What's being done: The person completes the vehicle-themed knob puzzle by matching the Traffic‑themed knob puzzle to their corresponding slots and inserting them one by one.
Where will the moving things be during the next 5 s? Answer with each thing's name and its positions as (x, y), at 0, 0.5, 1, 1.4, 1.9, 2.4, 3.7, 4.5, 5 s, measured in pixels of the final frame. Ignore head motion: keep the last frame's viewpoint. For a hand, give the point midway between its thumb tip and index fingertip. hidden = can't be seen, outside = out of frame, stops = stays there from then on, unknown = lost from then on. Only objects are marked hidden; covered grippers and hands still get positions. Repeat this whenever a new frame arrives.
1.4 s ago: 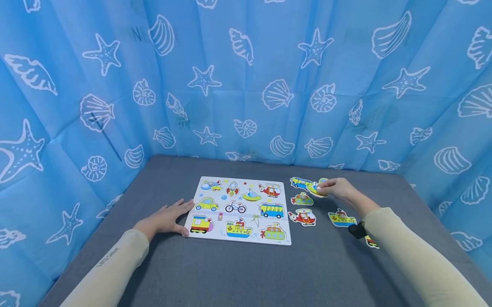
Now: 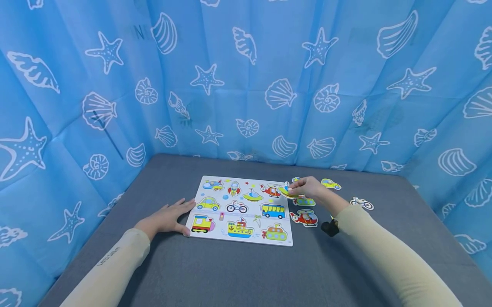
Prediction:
yellow UFO puzzle piece: (288, 191) (280, 192) (272, 192) (268, 194) (262, 195) (257, 196) (253, 196) stops
right hand: (293, 191) (286, 191) (279, 192) (273, 193) (268, 194) (263, 195) (266, 189) (299, 191) (307, 199)

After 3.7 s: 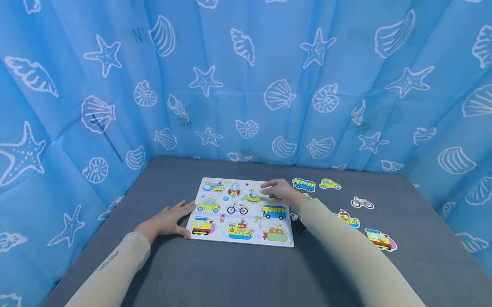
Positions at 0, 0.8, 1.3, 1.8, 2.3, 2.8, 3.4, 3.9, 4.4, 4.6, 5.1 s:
red helicopter puzzle piece: (294, 217) (294, 217) (294, 217) (294, 217) (310, 220) (310, 220) (309, 220) (309, 218) (301, 209) (299, 207) (292, 202)
right hand: (266, 189) (299, 191) (307, 199) (312, 210) (311, 215) (310, 218) (310, 219) (309, 217) (302, 209) (300, 206) (293, 201)

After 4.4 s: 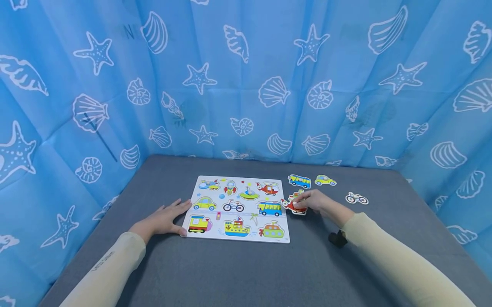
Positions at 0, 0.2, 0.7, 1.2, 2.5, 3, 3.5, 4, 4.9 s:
red helicopter puzzle piece: (296, 206) (293, 204) (287, 199) (281, 195) (269, 189) stops
right hand: (298, 205) (295, 203) (289, 198) (283, 193) (273, 186) (271, 187) (273, 185) (288, 182) (311, 181)

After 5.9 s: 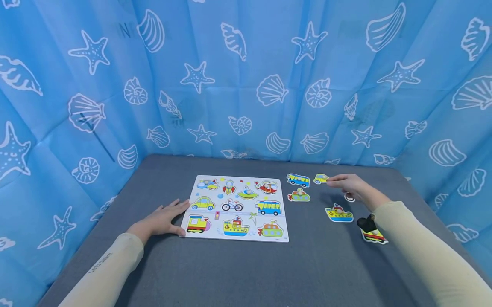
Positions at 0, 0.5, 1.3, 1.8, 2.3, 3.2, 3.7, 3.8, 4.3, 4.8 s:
yellow car puzzle piece: (323, 179) (323, 179) (323, 179) (322, 179) (321, 181) (324, 186) (321, 189) (320, 191) (312, 193) (302, 195)
right hand: (332, 182) (332, 179) (329, 176) (328, 177) (329, 182) (330, 186) (328, 189) (326, 191) (318, 194) (307, 195)

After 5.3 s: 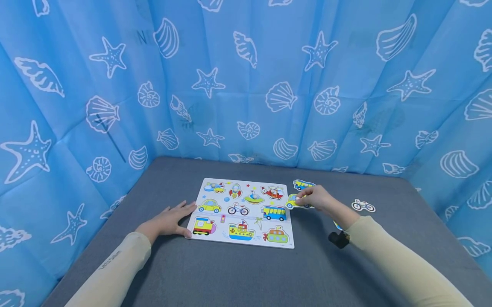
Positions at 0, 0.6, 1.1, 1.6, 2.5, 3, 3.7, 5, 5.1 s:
yellow car puzzle piece: (296, 201) (282, 204) (270, 207) (258, 210) (241, 212) (232, 212) (219, 208) (209, 205) (209, 205)
right hand: (300, 202) (287, 203) (276, 206) (264, 208) (246, 210) (237, 210) (225, 207) (214, 205) (213, 205)

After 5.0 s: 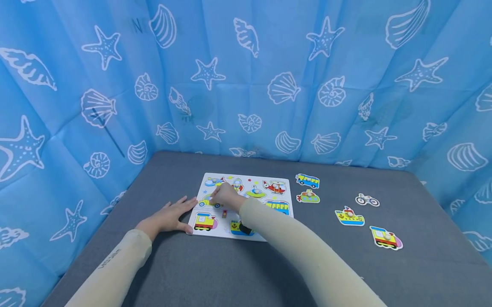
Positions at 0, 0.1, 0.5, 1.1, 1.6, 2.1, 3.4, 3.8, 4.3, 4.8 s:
right hand: (215, 201) (214, 201) (222, 194) (252, 193) (274, 194) (298, 197) (335, 196) (346, 194) (357, 193) (365, 195)

